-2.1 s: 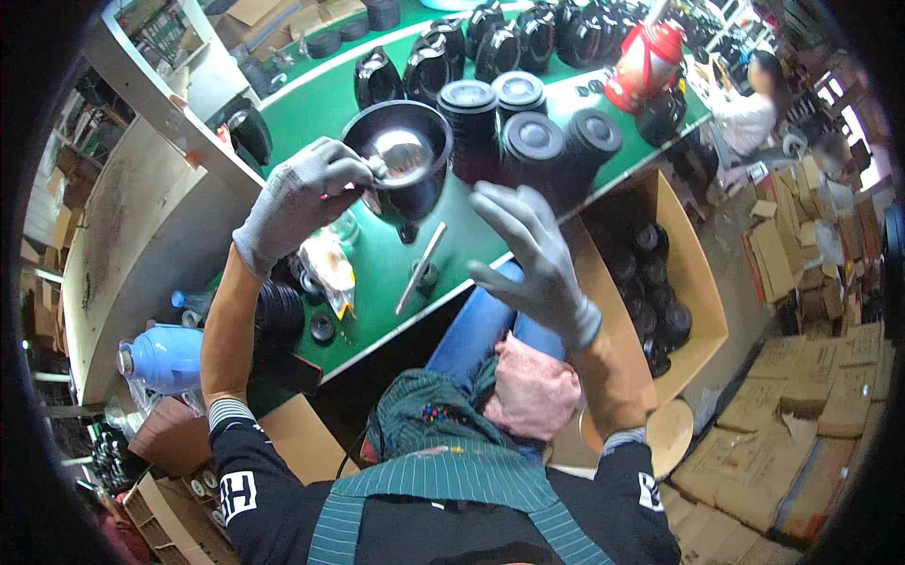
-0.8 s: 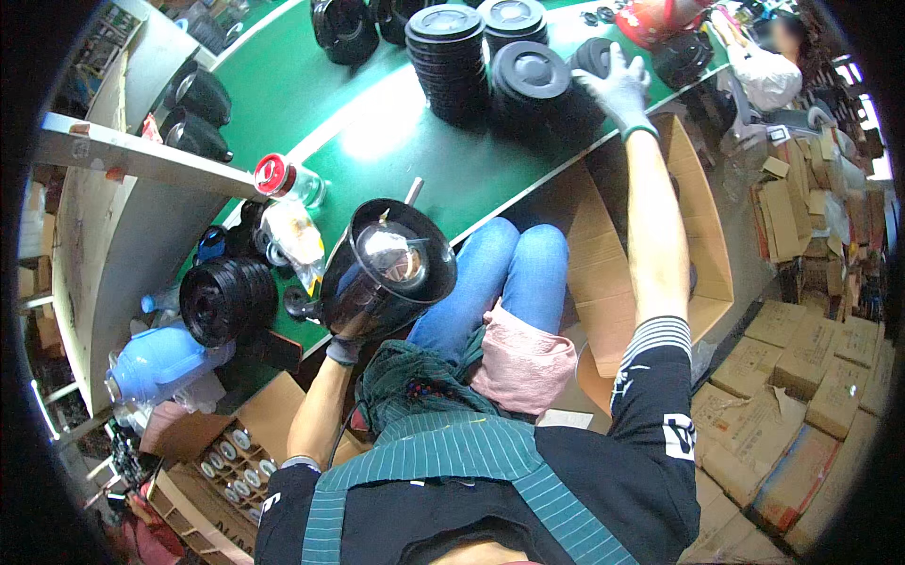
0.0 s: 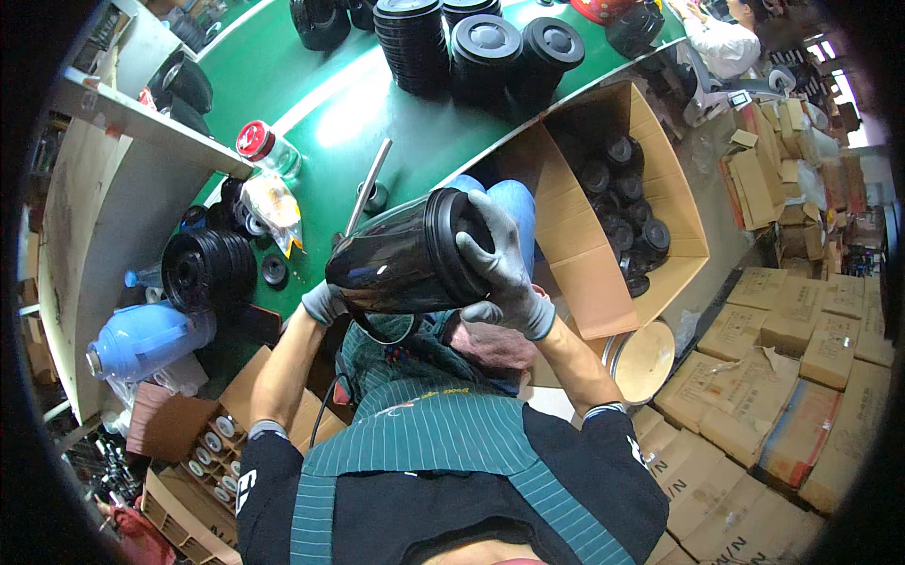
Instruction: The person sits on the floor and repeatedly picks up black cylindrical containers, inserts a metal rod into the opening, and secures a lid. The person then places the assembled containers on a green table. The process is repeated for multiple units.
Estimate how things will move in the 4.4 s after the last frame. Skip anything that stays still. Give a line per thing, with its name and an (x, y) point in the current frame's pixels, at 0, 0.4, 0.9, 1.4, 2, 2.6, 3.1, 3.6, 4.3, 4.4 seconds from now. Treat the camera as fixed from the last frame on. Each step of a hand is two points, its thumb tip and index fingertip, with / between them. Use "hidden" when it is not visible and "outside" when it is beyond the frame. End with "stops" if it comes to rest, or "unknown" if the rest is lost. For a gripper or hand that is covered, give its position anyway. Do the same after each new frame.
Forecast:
black thermos jug: (396, 258) (406, 261) (412, 285) (411, 279) (400, 283) (504, 289) (473, 307) (469, 317) stops
metal T-handle wrench: (371, 191) (371, 191) (371, 191) (371, 191) (371, 191) (371, 191) (467, 220) (471, 257) (474, 277) (477, 275)
round black plastic lid: (461, 246) (486, 244) (496, 277) (493, 271) (493, 287) (539, 248) (481, 285) (475, 300) stops
left hand: (374, 269)/(387, 247) (345, 249)/(349, 222) (348, 264)/(357, 235) (351, 264)/(358, 235) (361, 257)/(364, 238) (414, 299)/(440, 263) (447, 240)/(460, 202) (563, 348)/(573, 272) (477, 207)/(501, 196) (484, 207)/(507, 198)
right hand: (456, 325)/(445, 238) (488, 259)/(485, 212) (492, 234)/(467, 224) (493, 248)/(478, 218) (483, 323)/(505, 217) (535, 278)/(532, 228) (570, 253)/(517, 215) (476, 206)/(439, 197) (526, 346)/(537, 350) (514, 359)/(531, 357)

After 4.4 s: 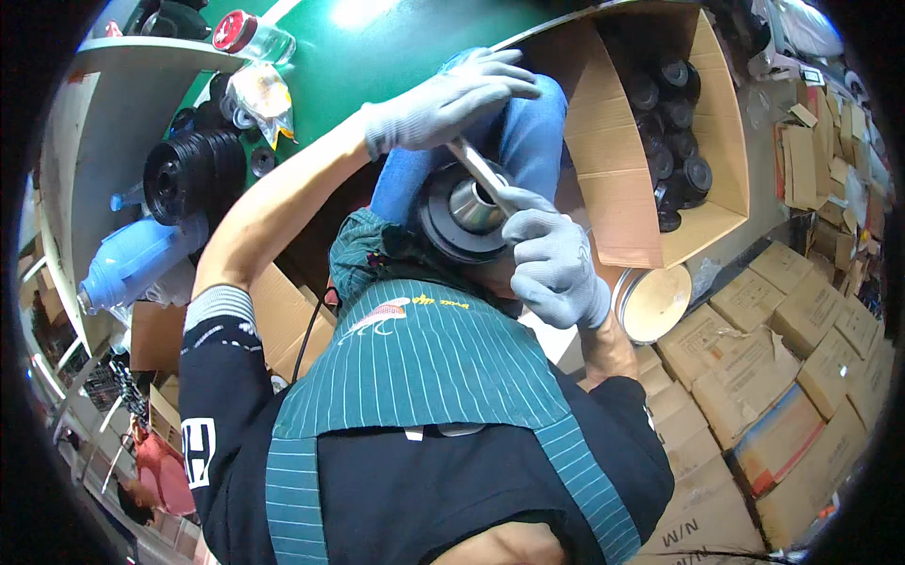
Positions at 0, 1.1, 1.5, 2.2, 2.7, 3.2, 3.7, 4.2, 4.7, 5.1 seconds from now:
black thermos jug: (462, 233) (462, 233) (462, 233) (462, 233) (510, 166) (387, 39) outside outside stops
metal T-handle wrench: (481, 179) (477, 173) (366, 56) (352, 66) stops
round black plastic lid: (468, 213) (468, 213) (468, 213) (468, 213) (592, 124) (468, 25) hidden hidden hidden hidden
left hand: (499, 96)/(532, 90) (576, 101)/(545, 130) (343, 81)/(356, 83) (365, 122)/(330, 92) (377, 167)/(345, 124) (364, 96)/(327, 53) outside outside outside outside
right hand: (512, 291)/(534, 291) (369, 345)/(396, 325) (381, 473)/(385, 455) (458, 312)/(518, 210) (536, 197)/(590, 139) (549, 126)/(499, 109) (555, 124)/(494, 108) (555, 125)/(495, 111) (542, 118)/(485, 109) (374, 31)/outside

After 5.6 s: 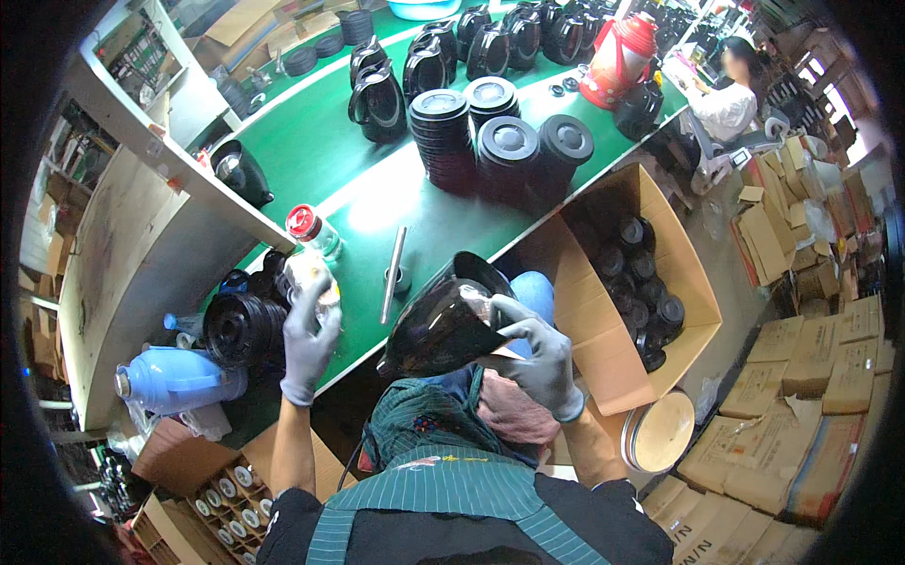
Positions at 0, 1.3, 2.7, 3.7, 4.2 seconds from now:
black thermos jug: (445, 318) (415, 334) (442, 356) (518, 351) (490, 390)
metal T-handle wrench: (394, 277) (394, 277) (394, 277) (394, 277) (415, 262)
round black plastic lid: (566, 137) (488, 280) (525, 351) (580, 319) (496, 357)
left hand: (337, 314)/(327, 280) (392, 325)/(404, 311) (392, 344)/(397, 312) (461, 354)/(466, 329) (411, 283)/(405, 262)
right hand: (481, 360)/(498, 334) (492, 324)/(489, 232) (525, 330)/(505, 315) (590, 315)/(565, 291) (553, 333)/(532, 307)

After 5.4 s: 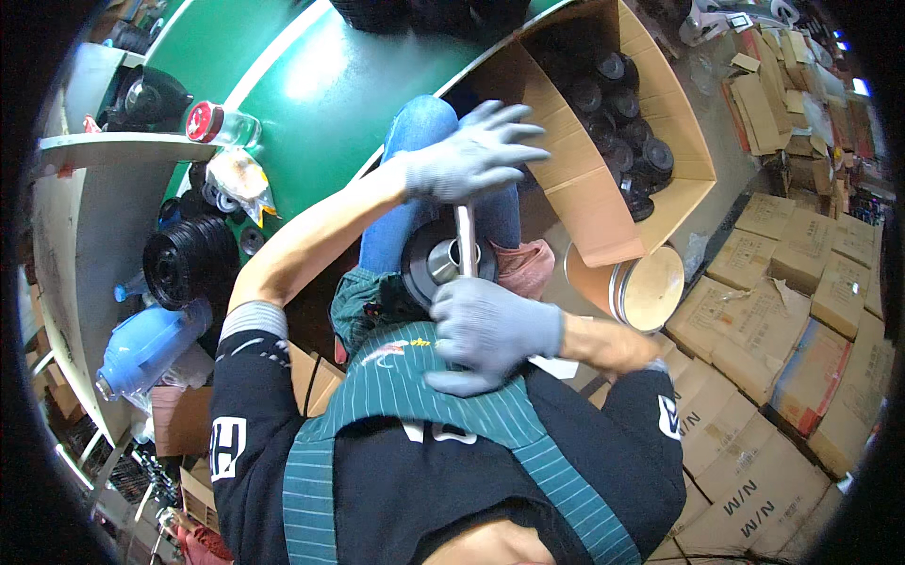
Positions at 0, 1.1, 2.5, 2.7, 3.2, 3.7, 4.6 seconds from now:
black thermos jug: (441, 280) (442, 265) outside stops
black thermos jug: (150, 99) (150, 99) (150, 99) (150, 99) (155, 92) (151, 91) (184, 28)
metal T-handle wrench: (464, 247) (325, 138) stops
round black plastic lid: (447, 263) (451, 223) hidden hidden hidden hidden hidden
left hand: (514, 176)/(546, 155) (331, 162)/(326, 162) outside outside (160, 79)/(136, 90) (172, 98)/(141, 83) (171, 55)/(165, 39)
right hand: (446, 377)/(471, 351) (445, 273)/(479, 197) (497, 136)/(434, 140) (491, 136)/(429, 141) (479, 128)/(423, 129) (478, 128)/(425, 127) (474, 139)/(427, 136)

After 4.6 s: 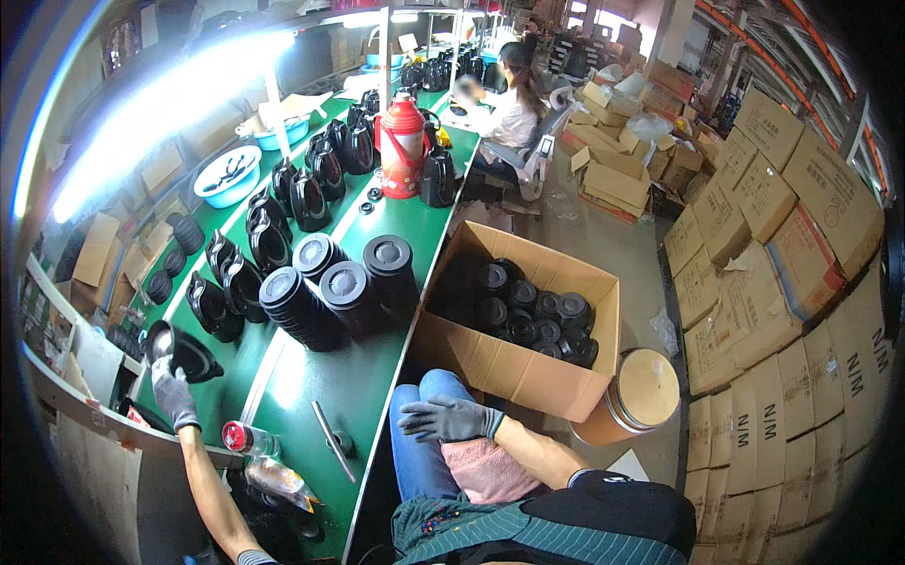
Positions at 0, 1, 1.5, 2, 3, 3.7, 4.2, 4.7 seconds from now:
black thermos jug: (184, 353) (430, 436) (380, 463) (363, 463) (393, 463) (395, 478) (400, 485) (406, 476)
round black plastic lid: (344, 282) (344, 282) (344, 282) (338, 282) (439, 419) (448, 437) (450, 443) (459, 426)
left hand: (176, 374)/(166, 357) (341, 469)/(311, 443) (368, 480)/(358, 459) (369, 489)/(364, 474) (354, 478)/(347, 458) (348, 492)/(342, 473) (371, 491)/(357, 468) (360, 486)/(348, 462)
right hand: (431, 397)/(400, 410) (473, 445)/(471, 423) (446, 466)/(404, 440) (341, 307)/(329, 264) (447, 424)/(429, 410) (469, 468)/(421, 408) (462, 462)/(421, 402) (463, 413)/(419, 392)

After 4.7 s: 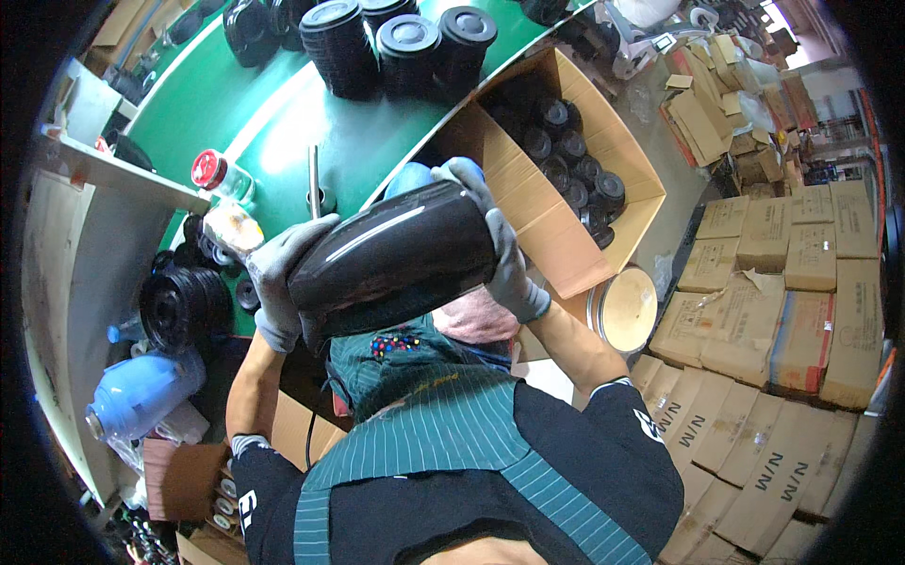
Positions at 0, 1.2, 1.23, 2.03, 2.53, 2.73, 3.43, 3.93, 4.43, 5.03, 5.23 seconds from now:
black thermos jug: (392, 260) (409, 265) (398, 266) (389, 285) (452, 266) (477, 275) (481, 267) (471, 271) (478, 265) (466, 273) (464, 273)
round black plastic lid: (481, 226) (499, 255) (488, 247) (490, 270) hidden hidden hidden hidden hidden hidden hidden
left hand: (329, 258)/(327, 222) (342, 264)/(346, 231) (333, 256)/(340, 225) (347, 278)/(344, 237) (413, 274)/(426, 208) (434, 289)/(461, 211) (502, 326)/(489, 267) (470, 338)/(462, 293) (496, 326)/(471, 269) (493, 301)/(437, 213) (491, 301)/(434, 209)
right hand: (498, 210)/(452, 167) (460, 231)/(437, 210) (466, 242)/(445, 219) (503, 277)/(468, 195) (484, 262)/(483, 217) (486, 272)/(485, 224) (479, 274)/(488, 232) (464, 304)/(487, 246) (472, 299)/(477, 258) (466, 291)/(444, 274) (454, 301)/(440, 277)

